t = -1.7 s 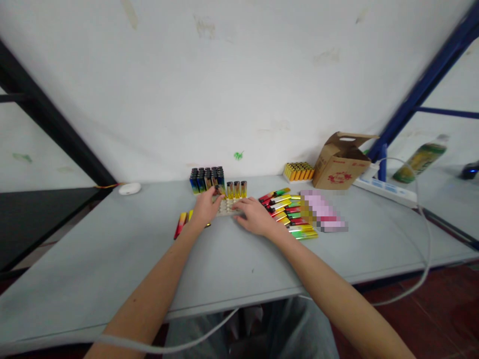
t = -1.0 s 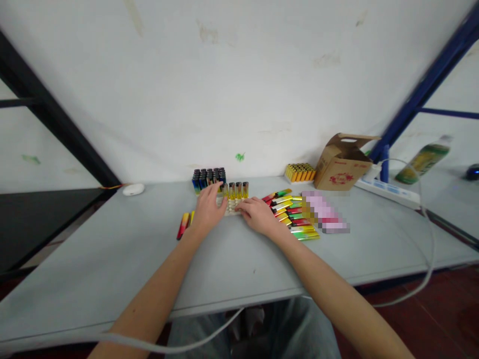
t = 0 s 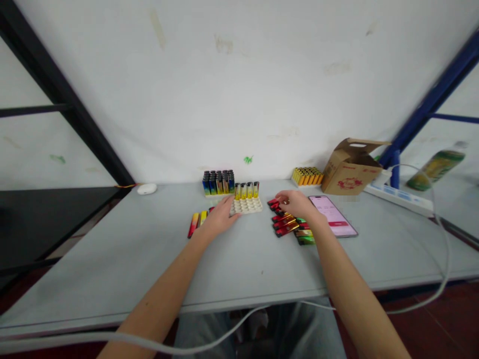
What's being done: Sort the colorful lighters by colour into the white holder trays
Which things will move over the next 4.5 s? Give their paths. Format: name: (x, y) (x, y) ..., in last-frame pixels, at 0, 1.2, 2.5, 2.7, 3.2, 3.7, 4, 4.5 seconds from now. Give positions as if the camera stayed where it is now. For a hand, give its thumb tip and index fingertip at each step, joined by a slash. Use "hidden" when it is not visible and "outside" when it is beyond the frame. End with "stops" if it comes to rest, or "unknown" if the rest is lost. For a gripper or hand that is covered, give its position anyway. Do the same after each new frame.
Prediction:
yellow and silver lighter: (284, 202) (255, 208) (254, 206) (254, 206) (253, 206) (253, 206) (251, 199) (245, 196)
right hand: (282, 207)/(275, 201) (249, 197)/(245, 196) (254, 201)/(255, 211) (255, 201)/(256, 211) (254, 200)/(255, 212) (253, 197)/(248, 201) (253, 195)/(252, 199) (248, 200)/(247, 198)

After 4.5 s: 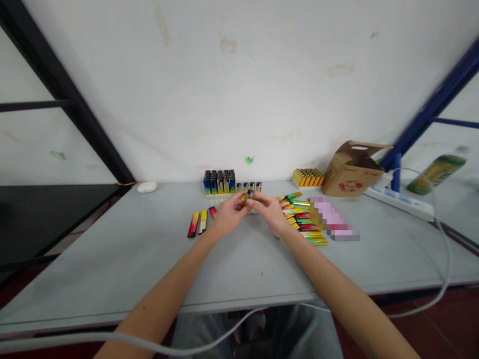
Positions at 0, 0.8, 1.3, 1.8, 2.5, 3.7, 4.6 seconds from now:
yellow and silver lighter: (246, 196) (228, 193) (229, 194) (230, 193) stops
left hand: (252, 205)/(250, 194) (231, 195)/(229, 194) (232, 196)/(231, 196) (234, 196)/(231, 198) (229, 195)/(231, 186) (236, 215)/(235, 201) (214, 196)/(215, 198)
right hand: (249, 201)/(247, 198) (248, 216)/(245, 213) (249, 222)/(247, 213) (248, 222)/(247, 213) (248, 222)/(247, 213) (253, 214)/(249, 209) (227, 247)/(221, 225)

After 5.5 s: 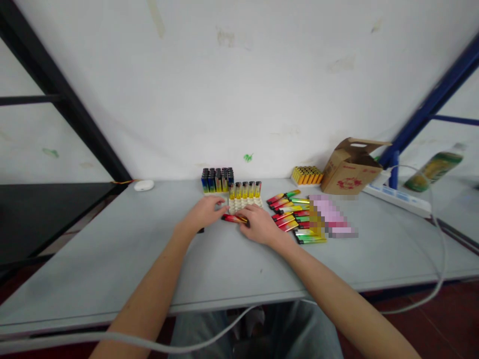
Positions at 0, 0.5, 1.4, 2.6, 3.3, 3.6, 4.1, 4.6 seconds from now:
red and gold lighter: (234, 218) (235, 218) (255, 204) (263, 200) (255, 205) (255, 205) (253, 206) (250, 204)
right hand: (242, 224)/(235, 216) (237, 221)/(236, 219) (250, 196)/(248, 202) (262, 190)/(267, 208) (253, 198)/(254, 210) (253, 198)/(254, 211) (254, 195)/(250, 209) (249, 196)/(247, 200)

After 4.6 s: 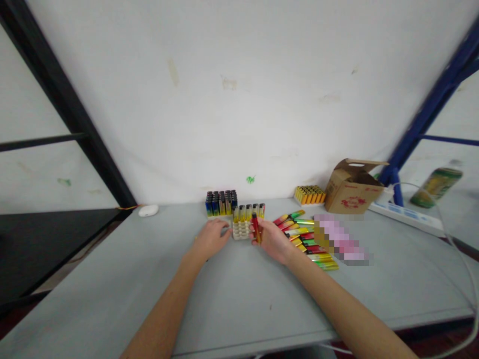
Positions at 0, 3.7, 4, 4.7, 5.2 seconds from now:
red and gold lighter: (257, 228) (265, 210) stops
red and gold lighter: hidden (196, 249) (196, 249) (242, 221) (247, 221)
right hand: (255, 219)/(253, 224) (273, 213)/(274, 202) (271, 214)/(270, 203) (256, 226)/(250, 212) (248, 232)/(247, 242)

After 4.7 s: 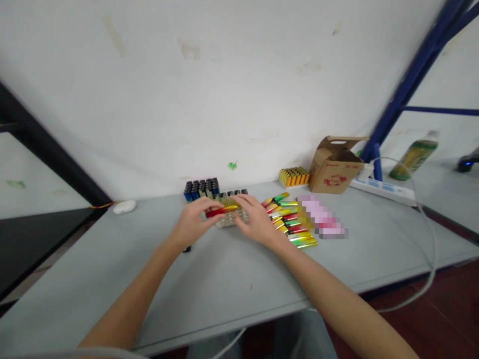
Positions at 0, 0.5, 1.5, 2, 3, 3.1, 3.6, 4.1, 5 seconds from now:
red and gold lighter: (222, 210) (227, 209) (228, 217) (231, 218) (228, 221) (224, 220) (203, 210) (213, 215) (215, 217)
left hand: (225, 216)/(223, 210) (229, 202)/(233, 201) (227, 217)/(225, 227) (235, 224)/(229, 229) (235, 220)/(234, 226) (232, 216)/(232, 222) (197, 194)/(204, 218) (208, 198)/(211, 223) (211, 200)/(216, 224)
right hand: (236, 214)/(229, 200) (227, 221)/(227, 231) (233, 211)/(230, 216) (234, 213)/(228, 216) (255, 191)/(235, 199) (258, 190)/(236, 198) (230, 232)/(226, 225) (230, 237)/(226, 227) (230, 237)/(226, 229)

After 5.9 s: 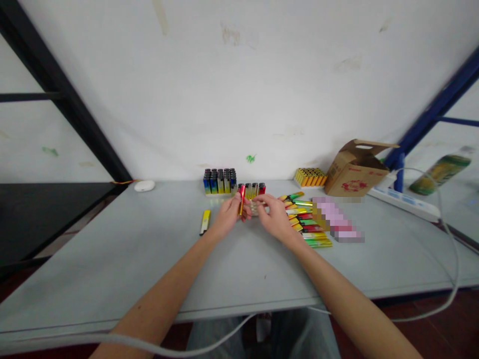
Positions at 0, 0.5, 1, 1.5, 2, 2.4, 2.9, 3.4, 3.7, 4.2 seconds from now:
red and gold lighter: (241, 200) (251, 202) (251, 200) (251, 197) (251, 194) (253, 194) stops
left hand: (243, 192)/(248, 205) (252, 201)/(255, 213) (247, 206)/(246, 189) (246, 205)/(249, 190) (250, 200)/(250, 193) (251, 199)/(253, 189) (252, 199)/(255, 188) stops
right hand: (256, 204)/(250, 205) (252, 200)/(250, 205) (252, 201)/(248, 198) (259, 198)/(255, 197) (256, 212)/(263, 202) (256, 213)/(262, 203) (255, 208)/(262, 203) stops

